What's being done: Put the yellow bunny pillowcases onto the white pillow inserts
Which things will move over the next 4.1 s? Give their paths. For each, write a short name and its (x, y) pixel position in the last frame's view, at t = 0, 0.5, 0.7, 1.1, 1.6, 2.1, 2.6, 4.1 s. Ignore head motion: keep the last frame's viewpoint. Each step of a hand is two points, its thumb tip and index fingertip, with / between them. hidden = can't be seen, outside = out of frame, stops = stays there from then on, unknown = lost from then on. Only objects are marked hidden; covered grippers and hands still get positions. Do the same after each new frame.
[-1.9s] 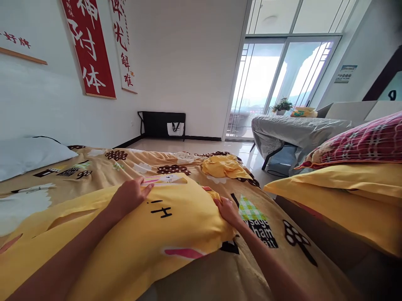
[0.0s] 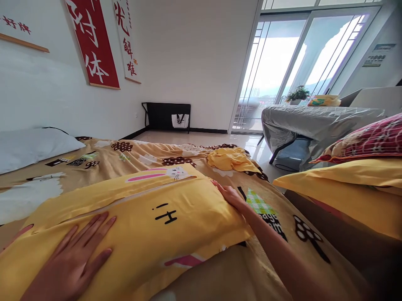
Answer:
pillow in yellow bunny pillowcase: (126, 227) (134, 226) (134, 225) (136, 222) (139, 218) (137, 217) (138, 218) (141, 216)
right hand: (216, 185)/(216, 195) (236, 219)/(236, 222) (245, 221)/(247, 221) (209, 191)/(209, 177) (227, 197)/(226, 210) (222, 202)/(223, 217) (223, 203)/(222, 216) (225, 208)/(226, 223)

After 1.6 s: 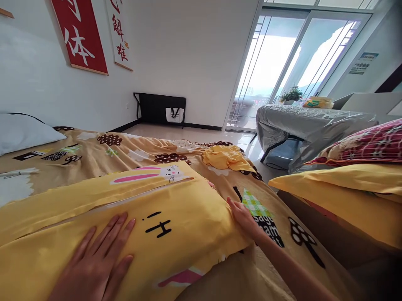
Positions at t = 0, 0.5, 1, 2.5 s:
right hand: (224, 200)/(222, 213) (219, 205)/(219, 220) (220, 206)/(218, 218) (222, 211)/(222, 226)

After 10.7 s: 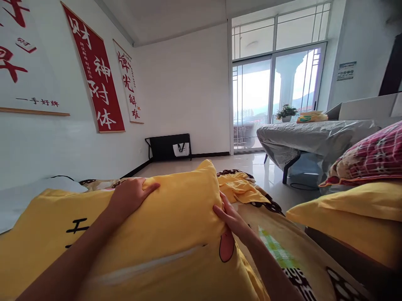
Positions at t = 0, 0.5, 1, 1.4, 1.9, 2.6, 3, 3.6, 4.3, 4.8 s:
pillow in yellow bunny pillowcase: (132, 238) (124, 248) (120, 252) (123, 250) (100, 261) (94, 255) (102, 260) (128, 263) (142, 262) (143, 266)
left hand: (158, 183)/(146, 191) (143, 189)/(137, 196) (149, 192)/(136, 198) (150, 193)/(148, 186) (143, 198)/(142, 189) (117, 300)/(141, 275) (47, 271)/(63, 248) (93, 238)/(102, 227) (137, 262)/(151, 257) (193, 260)/(203, 253)
right hand: (214, 204)/(214, 187) (217, 219)/(218, 201) (190, 257)/(187, 256) (197, 241)/(188, 242) (190, 242)/(178, 227) (192, 252)/(182, 266) (180, 256)/(176, 266) (185, 236)/(186, 226) (203, 228)/(197, 225) (212, 233)/(208, 231)

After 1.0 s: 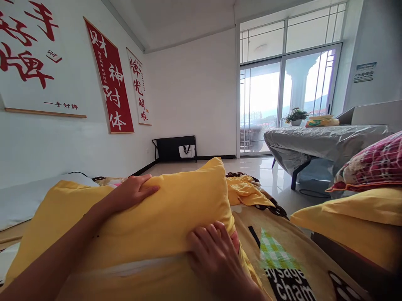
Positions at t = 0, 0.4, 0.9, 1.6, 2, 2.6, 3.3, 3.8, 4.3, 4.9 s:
pillow in yellow bunny pillowcase: (135, 234) (136, 235) (120, 240) (113, 236) (119, 241) (138, 249) (150, 250) (151, 254) (148, 261) (146, 257)
left hand: (158, 187)/(147, 192) (159, 188)/(157, 183) (154, 191)/(152, 184) (131, 276)/(151, 256) (74, 249)/(86, 231) (108, 226)/(116, 218) (146, 249)/(158, 246) (196, 253)/(205, 248) (211, 248)/(218, 241) (217, 234)/(223, 224)
right hand: (193, 244)/(191, 243) (200, 232)/(192, 233) (194, 230)/(183, 217) (196, 240)/(187, 251) (184, 242)/(181, 250) (189, 229)/(191, 221) (206, 225)/(201, 222) (215, 230)/(211, 228) (218, 228)/(213, 220) (219, 227)/(210, 214)

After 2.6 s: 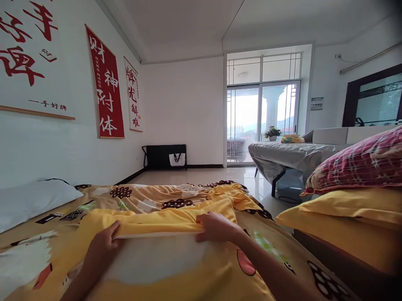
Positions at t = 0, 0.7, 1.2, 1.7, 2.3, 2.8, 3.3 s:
pillow in yellow bunny pillowcase: (151, 255) (161, 256) (161, 261) (158, 268) (155, 265) (155, 266) (152, 269)
left hand: (117, 234)/(122, 226) (159, 254)/(169, 251) (205, 255)/(212, 250) (218, 249)/(223, 243) (221, 236)/(225, 227) (223, 229)/(226, 226) unknown
right hand: (199, 232)/(199, 224) (211, 228)/(205, 227) (219, 233)/(214, 232) (222, 231)/(215, 224) (222, 230)/(213, 218) (225, 228)/(219, 224) (224, 230)/(219, 224)

